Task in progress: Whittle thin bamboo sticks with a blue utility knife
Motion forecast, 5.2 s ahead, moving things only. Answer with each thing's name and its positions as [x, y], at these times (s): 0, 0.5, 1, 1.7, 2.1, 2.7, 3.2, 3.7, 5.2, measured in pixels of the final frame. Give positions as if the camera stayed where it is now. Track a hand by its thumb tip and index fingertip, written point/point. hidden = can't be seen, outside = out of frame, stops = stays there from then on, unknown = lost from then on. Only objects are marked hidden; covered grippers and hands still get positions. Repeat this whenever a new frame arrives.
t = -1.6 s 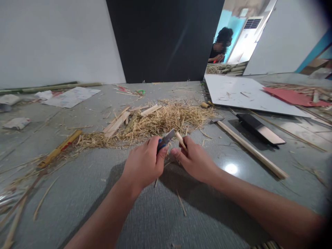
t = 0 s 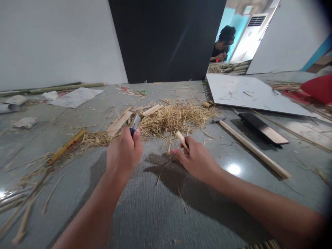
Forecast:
blue utility knife: [131, 133] [162, 152] [162, 153] [138, 137] [164, 152] [159, 152] [133, 132] [158, 146] [166, 154]
short flat bamboo strip: [185, 145] [184, 146] [182, 146] [186, 145] [184, 146] [183, 147] [185, 145] [175, 151] [185, 139]
left hand: [142, 131]/[138, 136] [168, 155]/[167, 148] [170, 156]/[165, 156] [147, 134]/[142, 137] [171, 155]/[168, 151] [166, 155]/[163, 152] [142, 130]/[139, 133] [171, 147]/[167, 142] [178, 156]/[174, 150]
right hand: [172, 148]/[183, 150] [171, 151]/[176, 152] [171, 153]/[178, 150] [171, 146]/[184, 154] [171, 151]/[178, 157] [170, 152]/[180, 154] [170, 148]/[183, 154] [172, 163]/[169, 152] [185, 130]/[175, 132]

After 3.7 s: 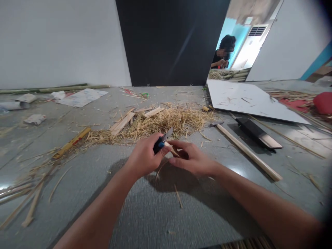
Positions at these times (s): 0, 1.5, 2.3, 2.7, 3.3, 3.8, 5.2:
blue utility knife: [157, 145] [165, 153] [165, 154] [163, 153] stops
short flat bamboo strip: [173, 150] [183, 140] [181, 135] [179, 135] [179, 135] [179, 133] [178, 136]
left hand: [170, 146]/[166, 141] [176, 155]/[172, 150] [169, 159]/[171, 153] [170, 156]/[170, 151] [169, 152]/[167, 149] [169, 156]/[169, 151] [169, 154]/[167, 151]
right hand: [170, 161]/[168, 151] [183, 131]/[173, 133] [175, 153]/[173, 134] [173, 152]/[170, 131] [171, 149]/[171, 132] [172, 151]/[173, 131] [172, 150]/[171, 136]

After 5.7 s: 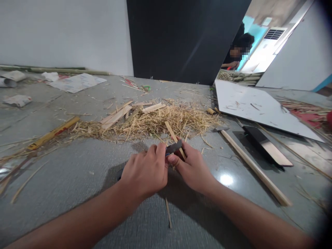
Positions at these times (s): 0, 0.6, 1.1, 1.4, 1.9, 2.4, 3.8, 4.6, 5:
blue utility knife: [157, 156] [155, 149] [144, 140] [157, 152] [165, 162] [163, 164] [159, 156] [157, 152] [157, 154]
short flat bamboo strip: [176, 140] [177, 141] [174, 141] [180, 139] [184, 139] [183, 141] [178, 143] [176, 146] [176, 147]
left hand: [164, 158]/[161, 155] [162, 151]/[159, 146] [153, 139]/[151, 134] [169, 155]/[164, 143] [174, 169]/[175, 161] [173, 167]/[167, 164] [170, 158]/[164, 156] [167, 155]/[161, 153] [167, 156]/[166, 147]
right hand: [167, 155]/[168, 144] [166, 154]/[169, 141] [178, 145]/[179, 137] [178, 142]/[176, 145] [187, 135]/[177, 138] [185, 137]/[176, 141] [181, 139]/[180, 150] [179, 142]/[179, 154] [174, 148]/[175, 152]

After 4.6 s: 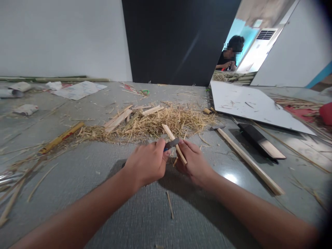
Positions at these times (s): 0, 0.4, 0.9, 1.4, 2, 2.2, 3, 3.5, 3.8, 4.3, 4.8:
left hand: [167, 152]/[162, 151] [168, 154]/[166, 146] [167, 154]/[167, 144] [162, 159]/[166, 147] [161, 153]/[160, 150] [164, 158]/[162, 154] [166, 152]/[162, 151] [166, 156]/[163, 152] [167, 157]/[163, 154] [162, 163]/[164, 155] [161, 163]/[163, 156]
right hand: [177, 140]/[178, 151] [173, 146]/[175, 149] [175, 147]/[177, 154] [164, 156]/[164, 154] [166, 152]/[166, 150] [169, 151]/[169, 142] [170, 148]/[174, 152] [171, 148]/[171, 145] [169, 149]/[172, 151] [162, 164]/[165, 147] [163, 162]/[168, 158]

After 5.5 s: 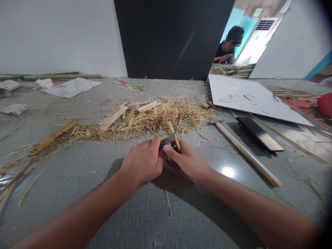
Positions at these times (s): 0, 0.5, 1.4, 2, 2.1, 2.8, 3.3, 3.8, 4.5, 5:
blue utility knife: [155, 148] [152, 151] [152, 149] [152, 150] [153, 150] [151, 151] [150, 150] [148, 143] [128, 124] [134, 137]
short flat bamboo strip: [176, 139] [174, 139] [173, 139] [173, 139] [175, 138] [173, 140] [174, 140] [175, 139] [182, 131] [176, 133]
left hand: [161, 150]/[158, 148] [157, 154]/[157, 152] [157, 155]/[156, 154] [159, 152]/[159, 150] [160, 154]/[159, 152] [158, 155]/[157, 155] [159, 152]/[156, 151] [162, 144]/[155, 144] [135, 124]/[130, 119] [141, 140]/[140, 134]
right hand: [163, 146]/[168, 149] [162, 153]/[167, 151] [162, 155]/[169, 152] [162, 151]/[167, 152] [162, 153]/[165, 152] [161, 155]/[167, 154] [163, 150]/[170, 155] [167, 142]/[173, 152] [175, 135]/[178, 141] [170, 140]/[173, 139]

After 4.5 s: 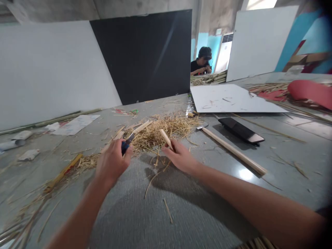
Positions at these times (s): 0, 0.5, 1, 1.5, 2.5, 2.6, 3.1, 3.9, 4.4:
blue utility knife: [124, 147] [131, 157] [143, 167] [143, 169] [136, 156] [130, 150] [123, 141] [144, 145] [113, 133]
short flat bamboo strip: [169, 143] [165, 145] [160, 151] [160, 153] [158, 149] [160, 148] [166, 143] [169, 141] [165, 144]
left hand: [130, 145]/[126, 142] [137, 158]/[136, 153] [149, 166]/[147, 165] [146, 167]/[148, 166] [141, 154]/[142, 153] [133, 145]/[132, 145] [130, 142]/[128, 142] [152, 145]/[151, 143] [132, 129]/[126, 126]
right hand: [163, 148]/[168, 152] [161, 152]/[164, 152] [156, 164]/[158, 156] [159, 168]/[159, 160] [158, 160]/[159, 155] [159, 161]/[160, 156] [164, 154]/[166, 147] [165, 150]/[166, 146] [164, 153]/[166, 149]

